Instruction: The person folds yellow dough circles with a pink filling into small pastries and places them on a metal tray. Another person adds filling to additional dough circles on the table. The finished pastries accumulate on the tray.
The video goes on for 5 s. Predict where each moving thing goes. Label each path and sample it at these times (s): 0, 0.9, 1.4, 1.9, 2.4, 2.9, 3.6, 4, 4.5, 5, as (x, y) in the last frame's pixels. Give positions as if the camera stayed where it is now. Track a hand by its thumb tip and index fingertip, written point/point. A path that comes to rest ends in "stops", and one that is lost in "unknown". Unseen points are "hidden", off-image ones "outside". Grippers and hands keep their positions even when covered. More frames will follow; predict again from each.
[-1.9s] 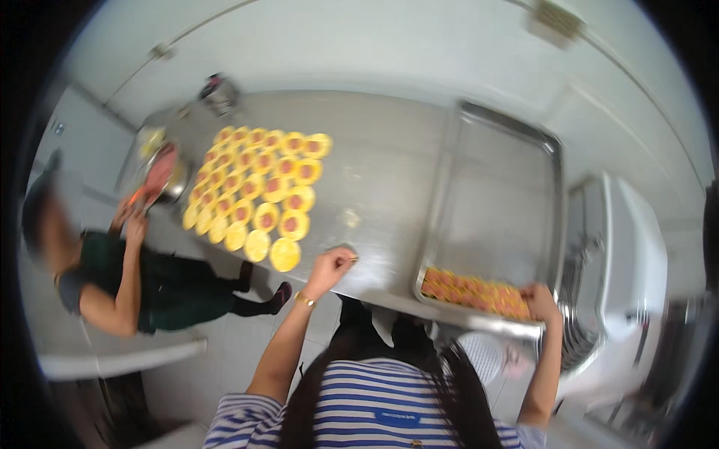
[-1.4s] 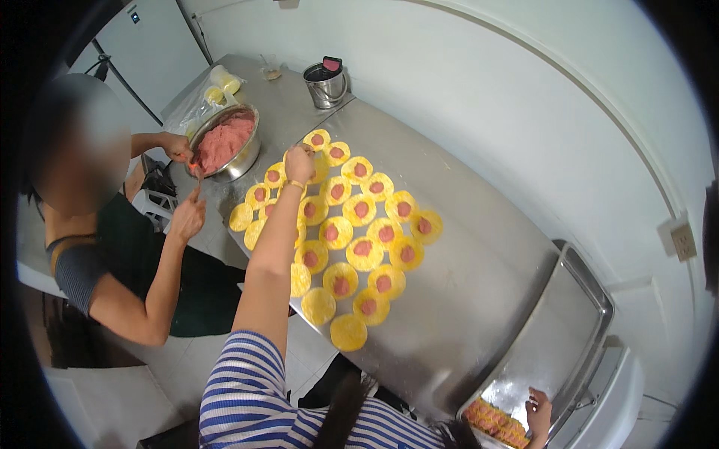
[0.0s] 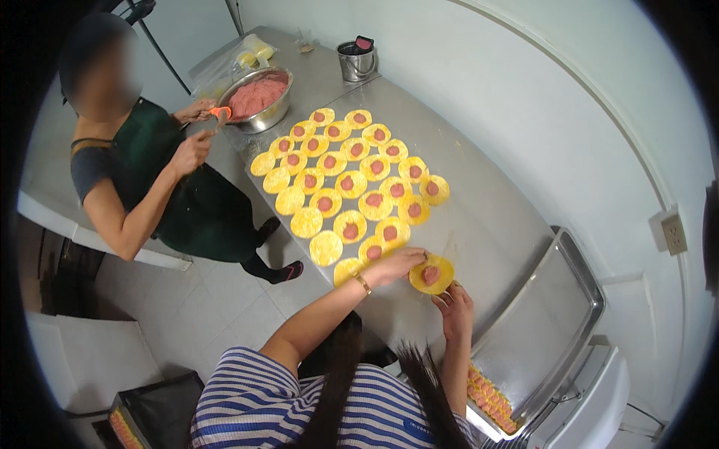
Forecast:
yellow dough circle with pink filling: (431, 274) (419, 312) (430, 310) (423, 322) (422, 328) (427, 326) (430, 326) (450, 337) (528, 413) (522, 422)
left hand: (425, 259)/(431, 261) (409, 308)/(413, 305) (415, 313)/(419, 303) (416, 323)/(418, 314) (415, 331)/(418, 321) (420, 328)/(421, 319) (418, 324)/(420, 315) (402, 316)/(403, 307) (399, 321)/(400, 316) (402, 327)/(400, 318)
right hand: (452, 285)/(445, 280) (426, 319)/(428, 312) (435, 321)/(440, 312) (427, 326)/(432, 315) (424, 330)/(426, 319) (430, 330)/(430, 317) (430, 329)/(433, 313) (440, 333)/(444, 323) (512, 406)/(518, 398) (505, 410)/(508, 403)

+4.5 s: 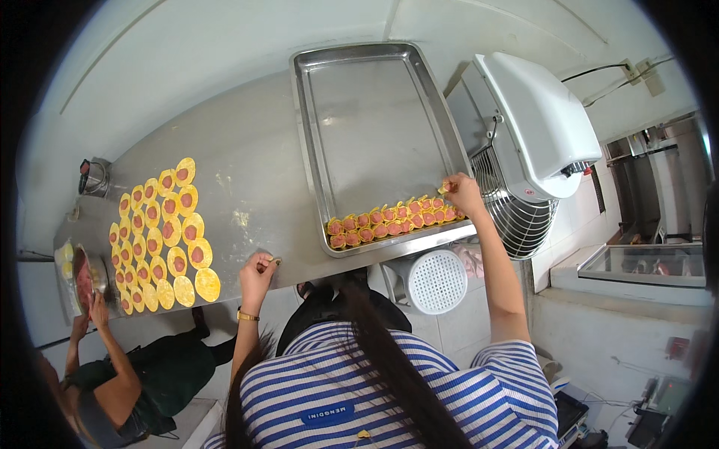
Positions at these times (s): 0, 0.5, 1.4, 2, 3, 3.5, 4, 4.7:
yellow dough circle with pink filling: (445, 187) (450, 200) (432, 204) stops
yellow dough circle with pink filling: (125, 203) (125, 203) (125, 203) (136, 201) (164, 186) (275, 237) (269, 239) (265, 228)
left hand: (274, 263)/(269, 259) (280, 263)/(271, 261) (216, 253)/(214, 250) (130, 214)/(129, 215) (150, 189)/(158, 182) (258, 236)/(269, 232) (259, 244)/(262, 234) (256, 242)/(253, 229)
right hand: (449, 195)/(445, 183) (448, 204)/(441, 198) (457, 201)/(460, 200) (472, 195)/(460, 184) (284, 199)/(283, 189) (289, 229)/(287, 227) (277, 241)/(275, 233) (283, 228)/(279, 216)

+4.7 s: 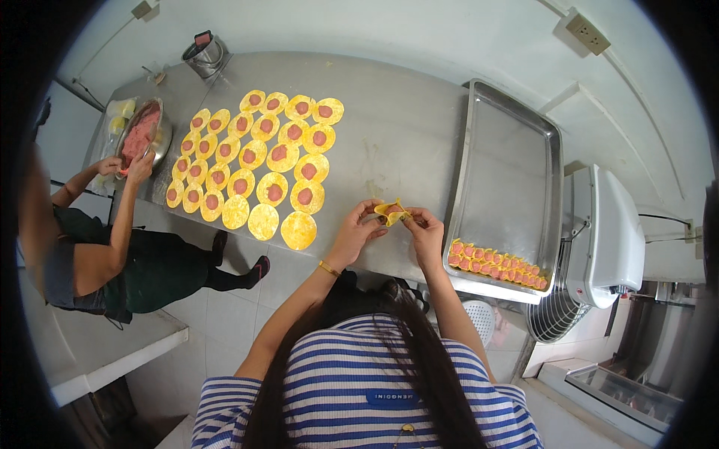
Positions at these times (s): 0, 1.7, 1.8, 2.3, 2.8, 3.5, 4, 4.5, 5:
yellow dough circle with pink filling: (391, 212) (393, 236) (393, 233) (396, 227) (395, 224) (393, 221) (413, 223) (546, 263) (544, 273)
left hand: (380, 220)/(381, 207) (388, 243)/(383, 236) (389, 242)/(385, 235) (389, 236)/(385, 225) (388, 234)/(389, 220) (390, 232)/(388, 219) (372, 231)/(371, 222) (372, 247)/(374, 241) (391, 258)/(394, 252)
right hand: (402, 220)/(404, 208) (403, 240)/(396, 229) (402, 243)/(395, 228) (400, 237)/(399, 220) (399, 236)/(397, 218) (403, 236)/(399, 216) (419, 234)/(414, 219) (541, 265)/(538, 255) (534, 274)/(530, 262)

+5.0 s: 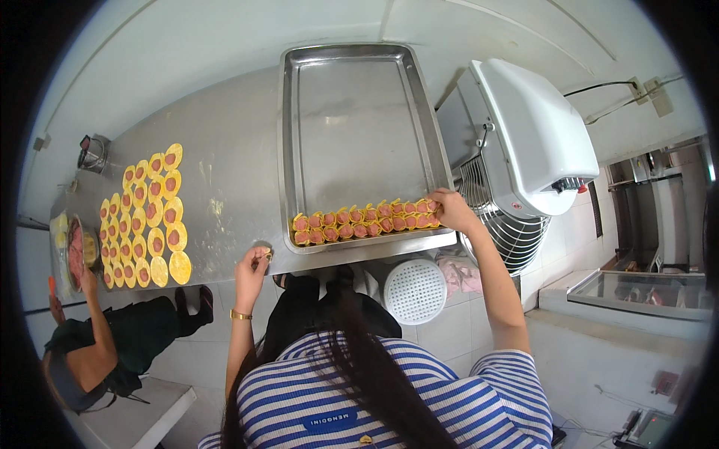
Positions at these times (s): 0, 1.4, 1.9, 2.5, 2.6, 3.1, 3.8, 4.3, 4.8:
yellow dough circle with pink filling: (129, 175) (129, 175) (129, 175) (141, 175) (138, 175) (161, 162) (249, 217) (234, 207) (231, 209)
left hand: (264, 259)/(265, 252) (233, 237)/(233, 230) (127, 193)/(129, 194) (133, 178)/(134, 180) (132, 175)/(134, 176) (156, 163)/(163, 158) (242, 222)/(250, 214) (234, 214)/(236, 211) (229, 221)/(226, 210)
right hand: (438, 211)/(427, 199) (446, 200)/(440, 198) (424, 215)/(417, 205) (393, 252)/(389, 238) (388, 247)/(384, 234) (251, 189)/(250, 180) (266, 215)/(263, 211) (248, 210)/(250, 200) (249, 212)/(248, 201)

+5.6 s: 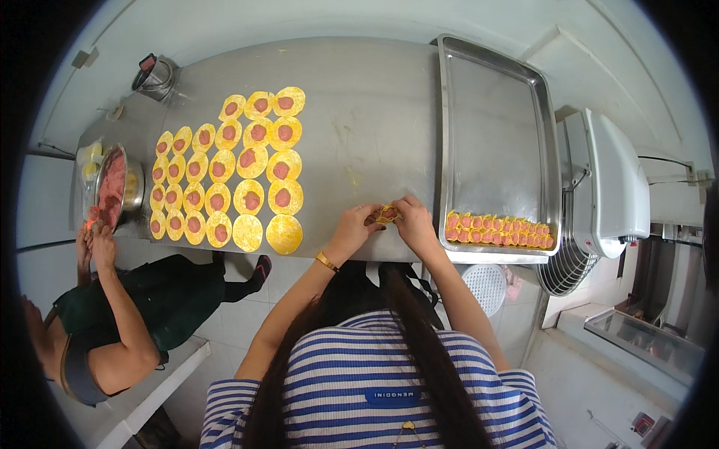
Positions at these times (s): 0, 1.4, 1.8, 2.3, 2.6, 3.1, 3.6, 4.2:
yellow dough circle with pink filling: (386, 213) (389, 206) (388, 201) (375, 198) (386, 195) (547, 205) (551, 213) (552, 218)
left hand: (382, 222)/(380, 206) (381, 215)/(380, 201) (385, 207)/(380, 195) (373, 205)/(374, 194) (376, 190)/(388, 193) (430, 206)/(432, 203) (451, 210)/(457, 205) (455, 212)/(455, 211)
right hand: (399, 215)/(393, 208) (398, 211)/(391, 192) (395, 204)/(389, 191) (387, 207)/(379, 195) (390, 201)/(389, 187) (551, 213)/(550, 198) (556, 221)/(555, 206) (556, 227)/(556, 211)

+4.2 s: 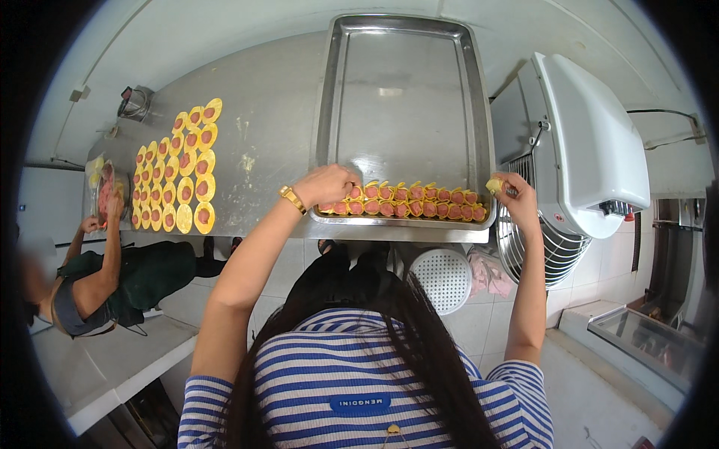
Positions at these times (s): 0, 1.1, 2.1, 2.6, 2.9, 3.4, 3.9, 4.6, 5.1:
yellow dough circle with pink filling: (494, 185) (496, 189) (500, 194) (501, 196) (502, 196) (503, 198) (508, 203) (512, 209) (513, 212)
left hand: (346, 186)/(355, 185) (374, 185)/(382, 184) (404, 184)/(420, 175) (407, 186)/(415, 184) (406, 183)/(410, 182) (415, 184)/(419, 185) (433, 186)/(442, 185) (443, 189)/(448, 189) (443, 189)/(447, 188)
right hand: (499, 195)/(494, 174) (500, 198)/(496, 179) (503, 203)/(500, 184) (505, 205)/(502, 187) (506, 207)/(504, 187) (507, 207)/(505, 188) (512, 212)/(509, 193) (514, 218)/(514, 199) (517, 222)/(516, 202)

